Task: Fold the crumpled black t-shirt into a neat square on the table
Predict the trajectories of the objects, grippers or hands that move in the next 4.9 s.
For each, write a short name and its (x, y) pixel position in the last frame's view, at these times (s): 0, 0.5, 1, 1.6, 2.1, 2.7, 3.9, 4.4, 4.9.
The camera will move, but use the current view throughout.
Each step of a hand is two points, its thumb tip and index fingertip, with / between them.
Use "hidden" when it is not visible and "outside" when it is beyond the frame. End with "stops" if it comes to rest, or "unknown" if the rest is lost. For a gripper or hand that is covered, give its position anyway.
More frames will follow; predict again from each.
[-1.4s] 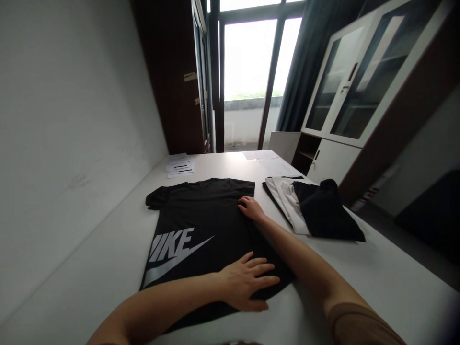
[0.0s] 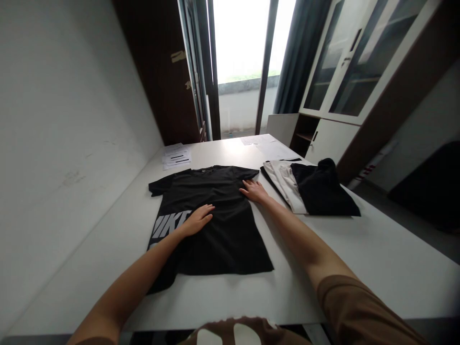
black Nike t-shirt: (210, 213) (203, 206) (203, 209) (203, 209) (203, 209) (198, 213) (196, 215) (196, 217) (203, 215)
left hand: (211, 216)/(215, 208) (227, 237)/(233, 218) (237, 252)/(244, 234) (251, 279)/(251, 254) (264, 284)/(261, 267) (246, 249)/(235, 250) (221, 256)/(225, 241) (226, 265)/(233, 243) (230, 285)/(238, 254)
right hand: (240, 189)/(242, 180) (238, 190)/(240, 182) (241, 189)/(244, 181) (244, 184)/(249, 175) (248, 177)/(252, 173) (228, 161)/(231, 157) (211, 181)/(211, 182) (200, 182)/(202, 177) (201, 179)/(207, 172)

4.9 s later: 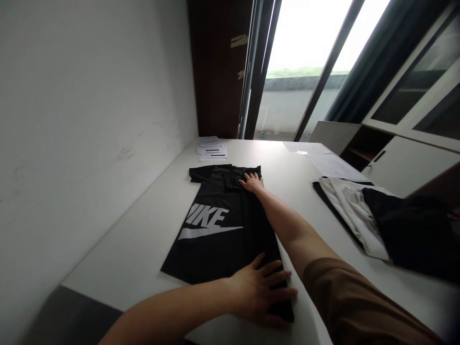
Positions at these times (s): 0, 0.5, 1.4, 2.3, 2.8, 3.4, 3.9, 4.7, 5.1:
black Nike t-shirt: (230, 218) (230, 218) (230, 218) (230, 220) (231, 222) (238, 226) (238, 226) (241, 227) (249, 232)
left hand: (290, 331)/(298, 290) (287, 327)/(297, 289) outside/(311, 307) (219, 178)/(212, 173) (222, 176)/(216, 172) (254, 167)/(249, 160) (242, 198)/(241, 192) (215, 242)/(214, 242) (246, 245)/(237, 247)
right hand: (239, 179)/(245, 173) (243, 174)/(248, 170) (265, 191)/(263, 188) (261, 215)/(257, 203) (262, 221)/(257, 207) (268, 211)/(263, 206) (270, 209)/(266, 201) (262, 185)/(259, 182) (264, 172)/(258, 169)

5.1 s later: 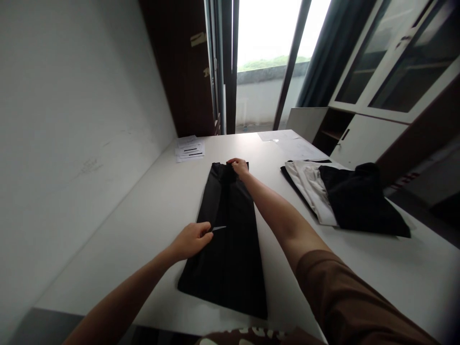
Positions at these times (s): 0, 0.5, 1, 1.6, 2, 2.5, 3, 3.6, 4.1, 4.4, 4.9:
black Nike t-shirt: (228, 222) (230, 223) (231, 222) (231, 220) (231, 222) (237, 224) (226, 215) (223, 220) (221, 218) (222, 216) (229, 200)
left hand: (210, 233)/(202, 237) (222, 251)/(218, 256) (233, 253)/(230, 256) (246, 272)/(251, 246) (252, 279)/(254, 250) (251, 275)/(253, 247) (234, 243)/(235, 224) (208, 222)/(213, 223) (198, 218)/(201, 218) (199, 218)/(202, 217) (208, 234)/(215, 226)
right hand: (234, 165)/(229, 163) (227, 166)/(231, 164) (236, 163)/(233, 151) (232, 175)/(230, 170) (215, 181)/(214, 175) (227, 173)/(228, 166) (248, 203)/(241, 196) (244, 238)/(225, 225) (236, 269)/(217, 266) (235, 258)/(220, 257) (243, 213)/(240, 207)

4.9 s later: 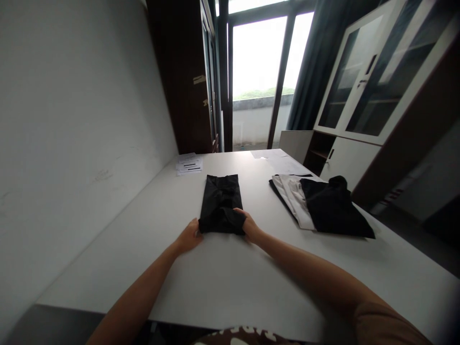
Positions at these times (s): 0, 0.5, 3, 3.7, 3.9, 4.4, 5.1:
black Nike t-shirt: (221, 207) (220, 215) (228, 229) (230, 248) (229, 250) (226, 250) (226, 246)
left hand: (202, 236)/(208, 228) (203, 231)/(199, 237) (218, 274)/(219, 267) (208, 225)/(216, 232) (202, 218)/(210, 215) (196, 219)/(197, 213) (212, 236)/(212, 222)
right hand: (231, 216)/(230, 212) (226, 227)/(222, 224) (234, 202)/(231, 203) (231, 210)/(229, 213) (228, 214)/(224, 217) (224, 214)/(224, 214) (229, 209)/(225, 208)

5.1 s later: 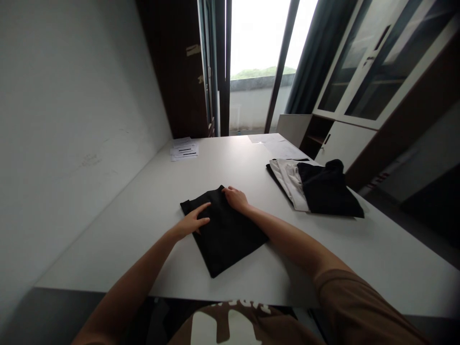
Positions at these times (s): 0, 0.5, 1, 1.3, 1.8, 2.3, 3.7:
black Nike t-shirt: (224, 228) (224, 228) (224, 213) (225, 210) (225, 211) (224, 211) (217, 207)
left hand: (210, 219)/(210, 206) (200, 237)/(205, 244) (204, 217)/(204, 209) (212, 222)/(214, 210) (204, 198)/(204, 193) (203, 189)/(207, 188) (217, 202)/(215, 193)
right hand: (226, 193)/(222, 193) (227, 194)/(223, 193) (239, 189)/(235, 189) (229, 191)/(226, 187) (220, 200)/(218, 193) (222, 198)/(220, 192) (228, 193)/(230, 183)

